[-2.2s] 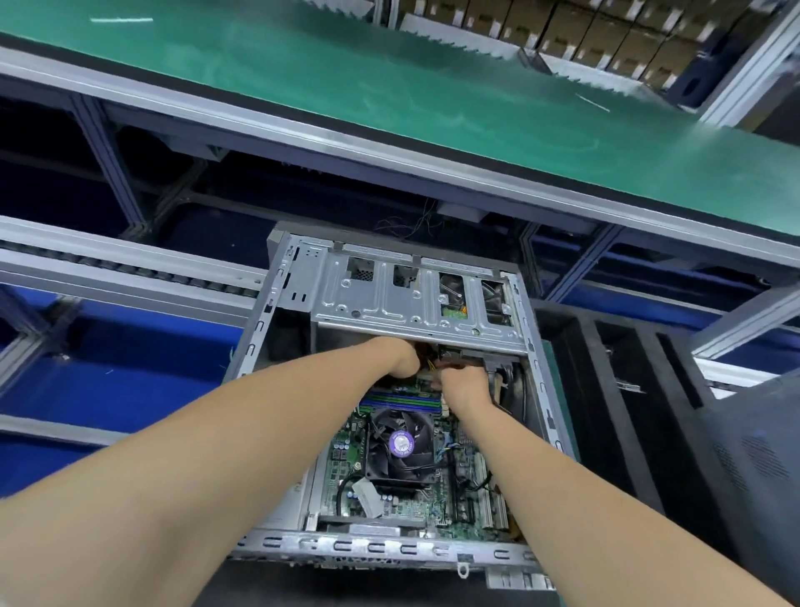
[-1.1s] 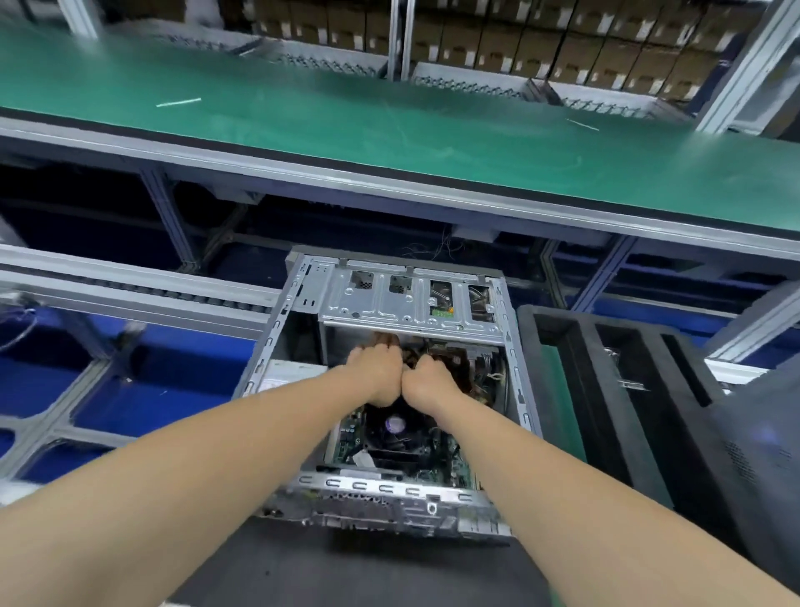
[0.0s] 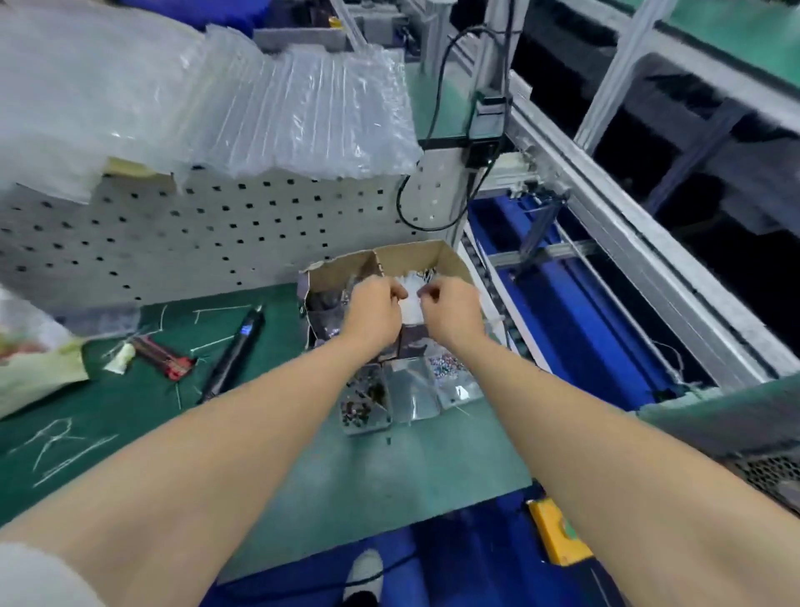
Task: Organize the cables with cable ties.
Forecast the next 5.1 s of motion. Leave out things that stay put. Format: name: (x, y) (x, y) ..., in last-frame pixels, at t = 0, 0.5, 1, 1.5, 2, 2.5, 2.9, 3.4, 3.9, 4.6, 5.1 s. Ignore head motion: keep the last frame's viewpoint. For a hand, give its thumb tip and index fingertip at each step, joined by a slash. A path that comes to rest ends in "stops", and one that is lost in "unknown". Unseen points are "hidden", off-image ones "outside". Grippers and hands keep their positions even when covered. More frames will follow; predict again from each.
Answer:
white cable tie: hidden hidden (419, 248) outside outside outside outside outside outside outside outside
left hand: (385, 300)/(401, 298) (385, 291)/(402, 290) (405, 266)/(415, 267) (744, 285)/(741, 295) outside outside outside outside outside outside outside
right hand: (431, 297)/(420, 297) (417, 303)/(421, 296) (428, 279)/(426, 283) (721, 309)/(739, 309) outside outside outside outside outside outside outside

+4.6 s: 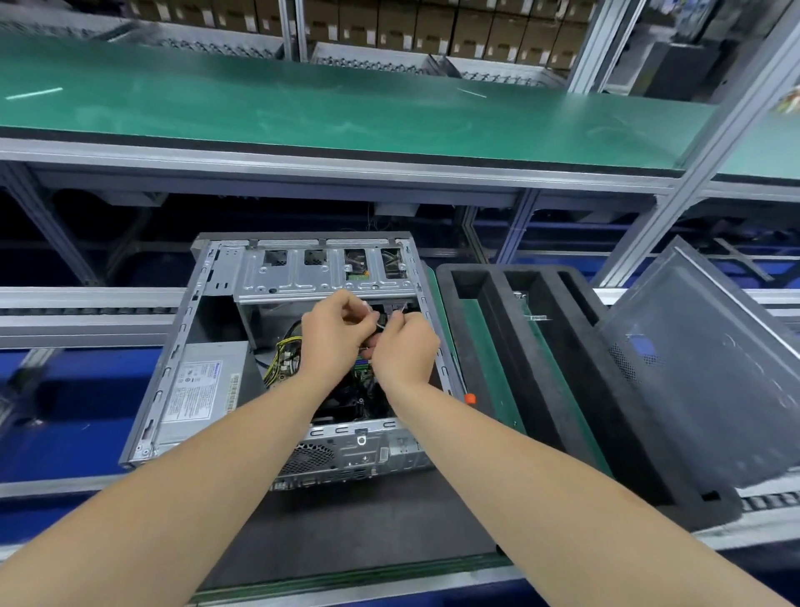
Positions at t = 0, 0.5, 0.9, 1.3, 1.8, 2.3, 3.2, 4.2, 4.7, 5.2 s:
white cable tie: (381, 324) (384, 309) (381, 303) (381, 305) (383, 306) (383, 305) (383, 303) (356, 311) (358, 307) (407, 316)
black internal cable bundle: (382, 333) (390, 338) (392, 337) (393, 339) (393, 340) (394, 341) (392, 341) (389, 346) (386, 342) (403, 334)
left hand: (377, 316)/(369, 318) (379, 307)/(379, 309) (375, 311)/(377, 304) (376, 310)/(376, 303) (379, 312)/(379, 305) (378, 311)/(378, 304) (377, 309)/(382, 306) (324, 304)/(340, 315) (313, 305)/(326, 314) (383, 320)/(388, 311)
right hand: (403, 311)/(394, 328) (403, 296)/(397, 301) (384, 296)/(384, 302) (385, 313)/(384, 316) (387, 311)/(385, 315) (389, 310)/(386, 314) (384, 312)/(385, 315) (378, 314)/(379, 318) (386, 309)/(385, 317) (430, 315)/(413, 311)

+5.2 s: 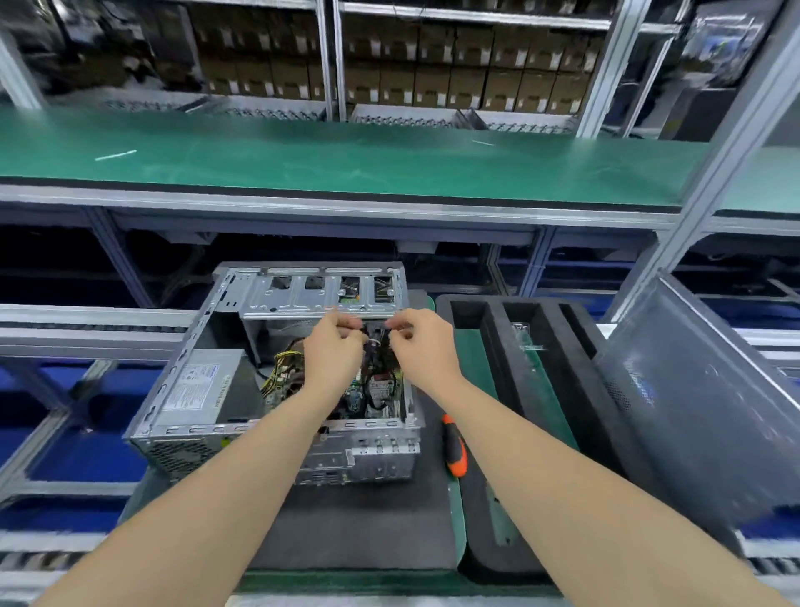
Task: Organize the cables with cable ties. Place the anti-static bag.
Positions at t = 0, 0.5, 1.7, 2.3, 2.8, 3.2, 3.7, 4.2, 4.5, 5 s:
white cable tie: (379, 333) hidden hidden hidden hidden hidden hidden (326, 331) stops
clear air-cushion bag: hidden hidden hidden hidden outside (243, 279) (287, 345) (268, 366) (267, 365) (275, 368)
left hand: (357, 336)/(361, 327) (98, 440)/(113, 424) unknown
right hand: (400, 333)/(386, 328) (132, 420)/(105, 421) unknown

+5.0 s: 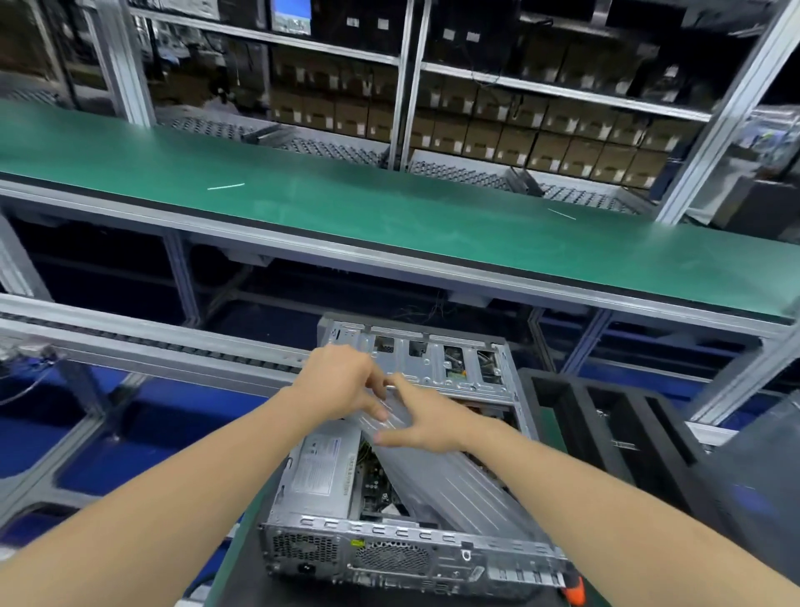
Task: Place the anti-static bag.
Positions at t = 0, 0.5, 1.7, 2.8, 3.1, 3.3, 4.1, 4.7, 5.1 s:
clear air-cushion bag: (438, 473) (428, 482) (413, 468) (406, 469) (401, 466) (400, 468) (398, 474) (418, 479) (415, 473)
left hand: (391, 416)/(383, 390) (355, 394)/(375, 399) (326, 379)/(300, 388) (328, 391)/(320, 372) (319, 372)/(316, 379) (313, 365)/(305, 376) (313, 391)/(317, 389) (348, 394)/(369, 358) (432, 403)/(450, 404)
right hand: (369, 438)/(380, 387) (377, 431)/(360, 400) (372, 436)/(362, 386) (385, 424)/(369, 416) (373, 424)/(359, 413) (371, 424)/(360, 413) (370, 425)/(347, 407) (382, 476)/(376, 404) (424, 448)/(435, 458)

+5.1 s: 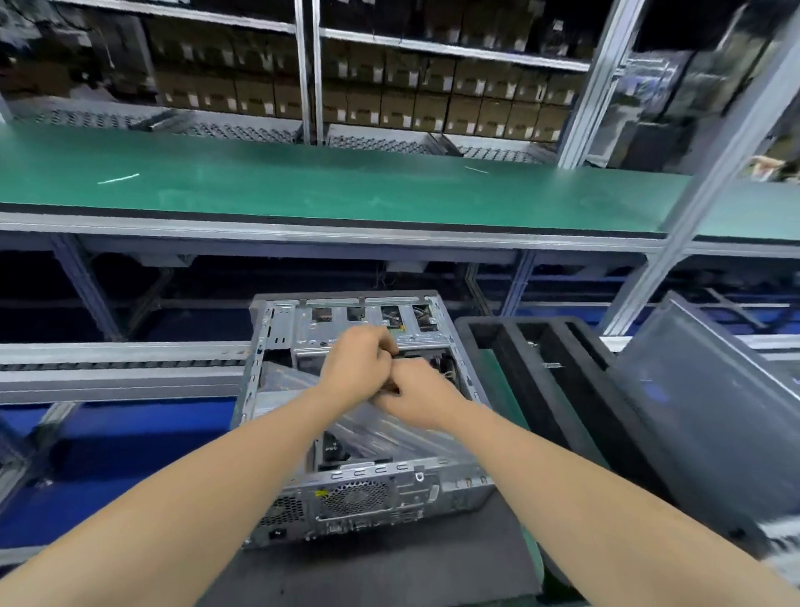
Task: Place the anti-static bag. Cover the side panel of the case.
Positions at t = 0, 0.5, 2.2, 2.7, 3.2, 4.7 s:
dark gray case side panel: (706, 413) (706, 413) (388, 291) (342, 329) (343, 371) (363, 402)
left hand: (376, 355)/(393, 353) (623, 366)/(631, 367) unknown
right hand: (375, 396)/(386, 402) (671, 354)/(654, 344) (551, 315)/(549, 311) (368, 471)/(365, 360) (402, 484)/(350, 410) (356, 574)/(338, 450)

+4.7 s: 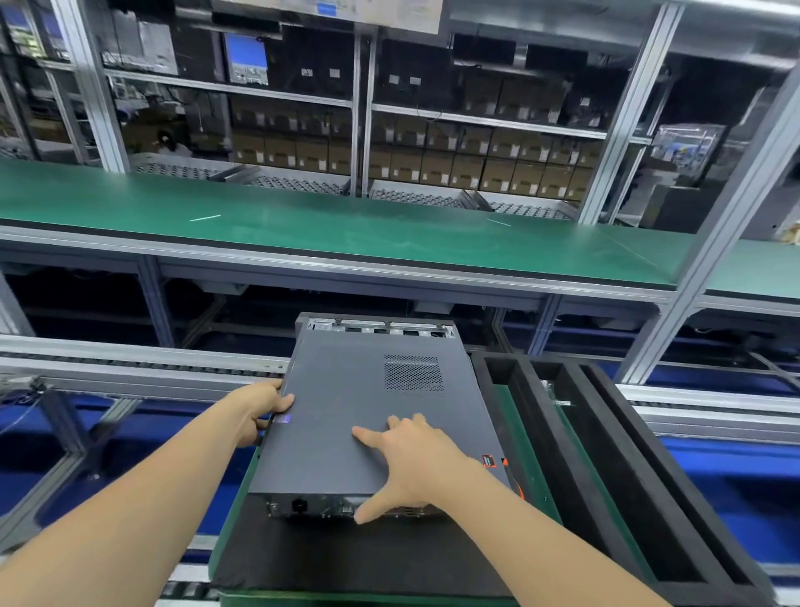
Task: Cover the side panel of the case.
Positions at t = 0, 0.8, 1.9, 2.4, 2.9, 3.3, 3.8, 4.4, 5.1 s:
dark gray case side panel: (379, 413) (377, 411) (374, 431) stops
left hand: (290, 404)/(299, 390) (291, 385)/(302, 388) (284, 408)/(290, 396) (283, 413)/(294, 398) (278, 416)/(279, 419) (280, 393)/(284, 404) (281, 390)/(281, 405) (297, 390)/(264, 410) (297, 399)/(258, 419)
right hand: (359, 522)/(354, 430) (389, 517)/(350, 420) (390, 556)/(348, 444) (395, 556)/(350, 448) (384, 560)/(346, 447) (380, 552)/(345, 440) (373, 550)/(348, 446) (444, 421)/(475, 426) (395, 464)/(412, 395)

